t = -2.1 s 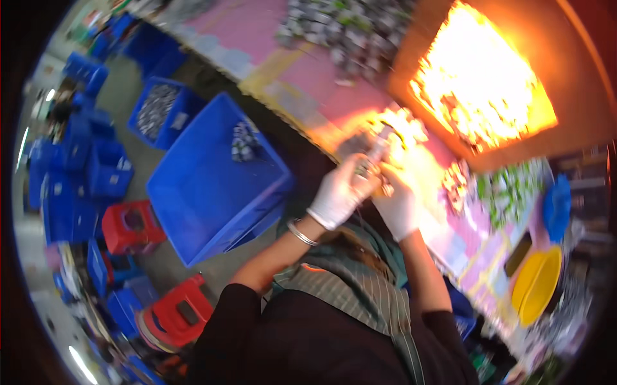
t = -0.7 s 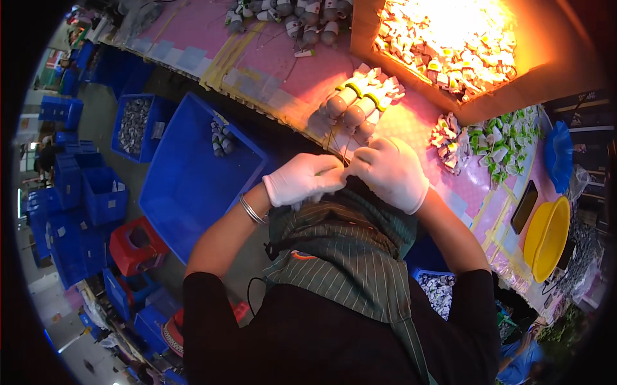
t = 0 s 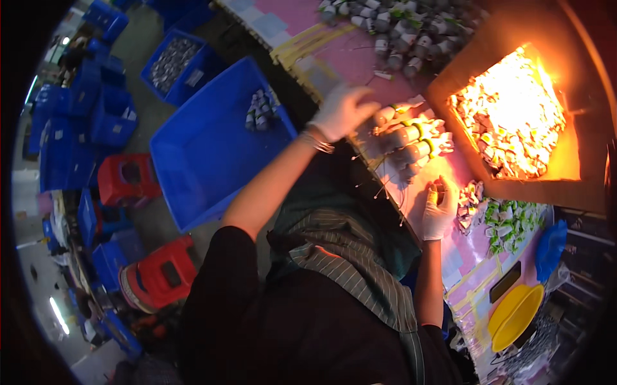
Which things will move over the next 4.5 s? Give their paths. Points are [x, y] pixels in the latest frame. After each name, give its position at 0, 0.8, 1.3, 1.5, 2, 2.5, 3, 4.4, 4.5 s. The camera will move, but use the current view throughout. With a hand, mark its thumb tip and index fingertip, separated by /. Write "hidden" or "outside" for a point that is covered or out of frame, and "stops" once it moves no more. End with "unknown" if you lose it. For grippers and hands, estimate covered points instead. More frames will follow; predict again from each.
large blue plastic bin: [222, 144] [234, 151] stops
gray and green toy robot arm: hidden hidden hidden hidden [386, 74] [391, 170] [387, 178] [390, 193] [393, 188]
left hand: [370, 109]/[364, 95] [275, 176]/[265, 180] [384, 82]/[380, 75] [414, 69]/[406, 65] [395, 86]/[391, 77] [401, 184]/[395, 168] [395, 191]/[390, 172] [399, 206]/[399, 191] [404, 201]/[402, 188]
right hand: [432, 187]/[439, 177] [432, 180]/[436, 173] [428, 180]/[432, 175] [424, 180]/[429, 176] [439, 171]/[441, 165] [420, 161]/[409, 157] [412, 176]/[412, 168] [434, 198]/[441, 188] [471, 198]/[480, 191]

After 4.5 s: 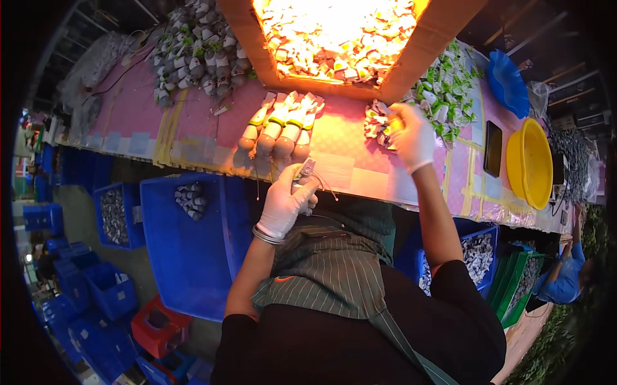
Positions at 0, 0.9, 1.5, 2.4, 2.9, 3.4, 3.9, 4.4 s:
gray and green toy robot arm: [302, 180] [308, 176] [313, 168] [308, 160] [297, 157] [309, 165] [298, 179] [288, 212]
gray toy robot hand piece: hidden [335, 150] [327, 135] [316, 124] [304, 122] [327, 133] [324, 172] hidden
green and white toy armor piece: hidden hidden hidden [339, 146] [316, 159] [308, 173] hidden hidden
left hand: [317, 183]/[312, 172] [322, 183]/[317, 168] [325, 176]/[319, 165] [320, 165]/[316, 158] [308, 165]/[302, 155] [319, 179]/[308, 155] [306, 187]/[298, 175] [297, 186]/[306, 199]
right hand: [384, 121]/[387, 108] [323, 163]/[323, 141] [333, 147]/[335, 124] [341, 149]/[337, 127] [322, 163]/[321, 153] [311, 165]/[308, 155] [333, 137]/[313, 177] [316, 183]/[307, 177]

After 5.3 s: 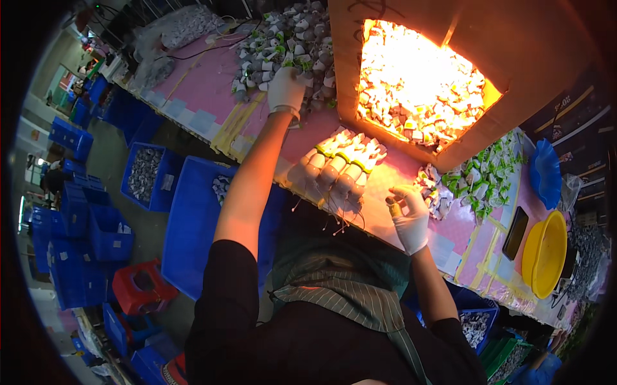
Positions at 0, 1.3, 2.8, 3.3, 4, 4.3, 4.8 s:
gray and green toy robot arm: hidden [343, 211] [346, 213] [359, 219] [364, 211] [365, 212] [373, 212]
gray toy robot hand piece: hidden hidden hidden hidden [422, 197] [393, 200] [394, 193]
left hand: [302, 78]/[299, 74] [352, 221]/[343, 191] [357, 220]/[352, 205] [363, 231]/[363, 212] [375, 222]/[372, 209] stops
right hand: [389, 200]/[393, 190] [364, 195]/[359, 198] [361, 207]/[364, 198] [365, 217]/[367, 207] [410, 199]/[411, 186] [383, 204]/[383, 193] [383, 200]/[386, 184]

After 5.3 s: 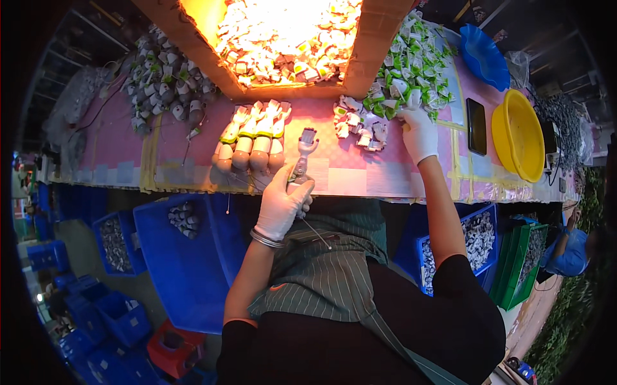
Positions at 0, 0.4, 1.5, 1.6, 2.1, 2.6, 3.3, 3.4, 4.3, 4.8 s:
gray and green toy robot arm: [300, 171] [297, 157] [291, 174] [294, 178] [291, 176] [289, 173] [281, 192] [288, 196] [235, 136] [221, 140]
gray toy robot hand piece: [308, 141] [301, 123] [302, 143] [304, 147] [298, 147] [293, 143] [298, 183] [302, 193] [237, 108] hidden
green and white toy armor piece: [398, 113] [319, 150] [292, 184] [294, 188] hidden hidden hidden hidden hidden hidden
left hand: [311, 181]/[306, 174] [312, 167]/[300, 152] [298, 186]/[287, 161] [300, 189]/[289, 166] [300, 187]/[285, 165] [301, 186]/[284, 165] [284, 196]/[274, 189] [283, 201]/[275, 192] [250, 140]/[238, 131] [198, 103]/[195, 100]
right hand: [407, 123]/[401, 113] [317, 157]/[315, 149] [292, 174]/[290, 161] [292, 175]/[291, 163] [293, 179]/[292, 169] [293, 183]/[289, 160] [294, 152]/[287, 187] [287, 167]/[289, 192] [306, 163]/[306, 142] [320, 159]/[320, 146]

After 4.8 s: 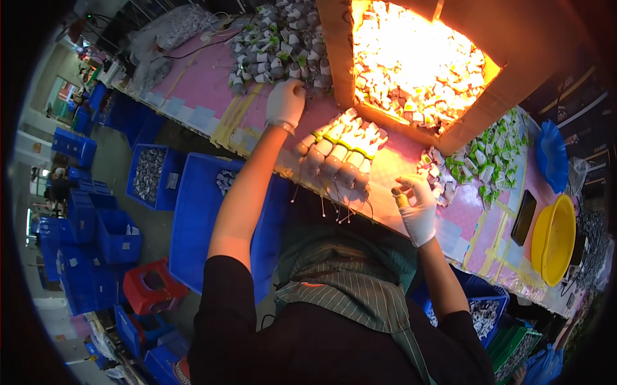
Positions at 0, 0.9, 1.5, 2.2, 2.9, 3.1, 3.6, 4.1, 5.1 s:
gray and green toy robot arm: hidden [343, 179] [346, 197] [346, 198] [354, 203] [357, 204] [367, 201] [367, 201] [373, 197]
gray toy robot hand piece: hidden hidden hidden hidden hidden hidden hidden [444, 185] [402, 175]
left hand: [304, 91]/[302, 87] [343, 183]/[342, 170] [352, 206]/[345, 187] [347, 204]/[353, 183] [361, 214]/[360, 196] [365, 214]/[365, 197] [373, 213]/[374, 194] [378, 208]/[376, 200] [385, 205]/[384, 190]
right hand: [394, 191]/[399, 181] [369, 163]/[358, 163] [364, 185]/[358, 184] [363, 191]/[356, 195] [364, 197]/[364, 189] [366, 201]/[366, 190] [378, 201]/[379, 187] [446, 195]/[453, 187] [399, 174]/[397, 173]

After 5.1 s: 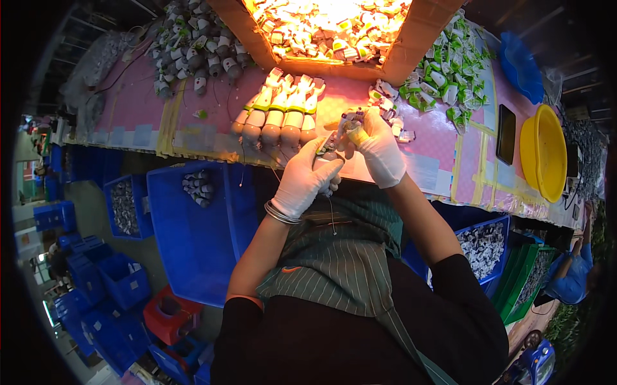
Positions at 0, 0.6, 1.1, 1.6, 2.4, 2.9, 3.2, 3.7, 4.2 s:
gray and green toy robot arm: [326, 154] [334, 147] [327, 145] [314, 144] [323, 163] [314, 172] [293, 194] [253, 103] hidden
bunch of toy robot arms: [280, 113] [280, 113] [280, 113] [280, 113] [280, 113] [280, 113] [280, 113] [280, 113] [285, 139]
gray toy robot hand piece: [351, 121] [352, 119] [342, 112] [332, 111] [340, 140] [337, 166] hidden hidden hidden
green and white toy armor piece: hidden hidden [447, 113] [335, 144] [318, 169] hidden hidden hidden hidden
left hand: [341, 160]/[338, 143] [343, 164]/[339, 145] [338, 158]/[334, 144] [324, 160]/[315, 132] [331, 172]/[324, 153] [316, 180]/[308, 173] [303, 165]/[308, 179] [268, 92]/[261, 99] [292, 133]/[273, 105]
right hand: [347, 121]/[345, 120] [387, 124]/[389, 109] [444, 122]/[447, 114] [331, 152]/[331, 124] [321, 157]/[320, 149] [325, 175]/[324, 172] [326, 168]/[321, 149] [316, 113]/[318, 107] [313, 126]/[305, 125]

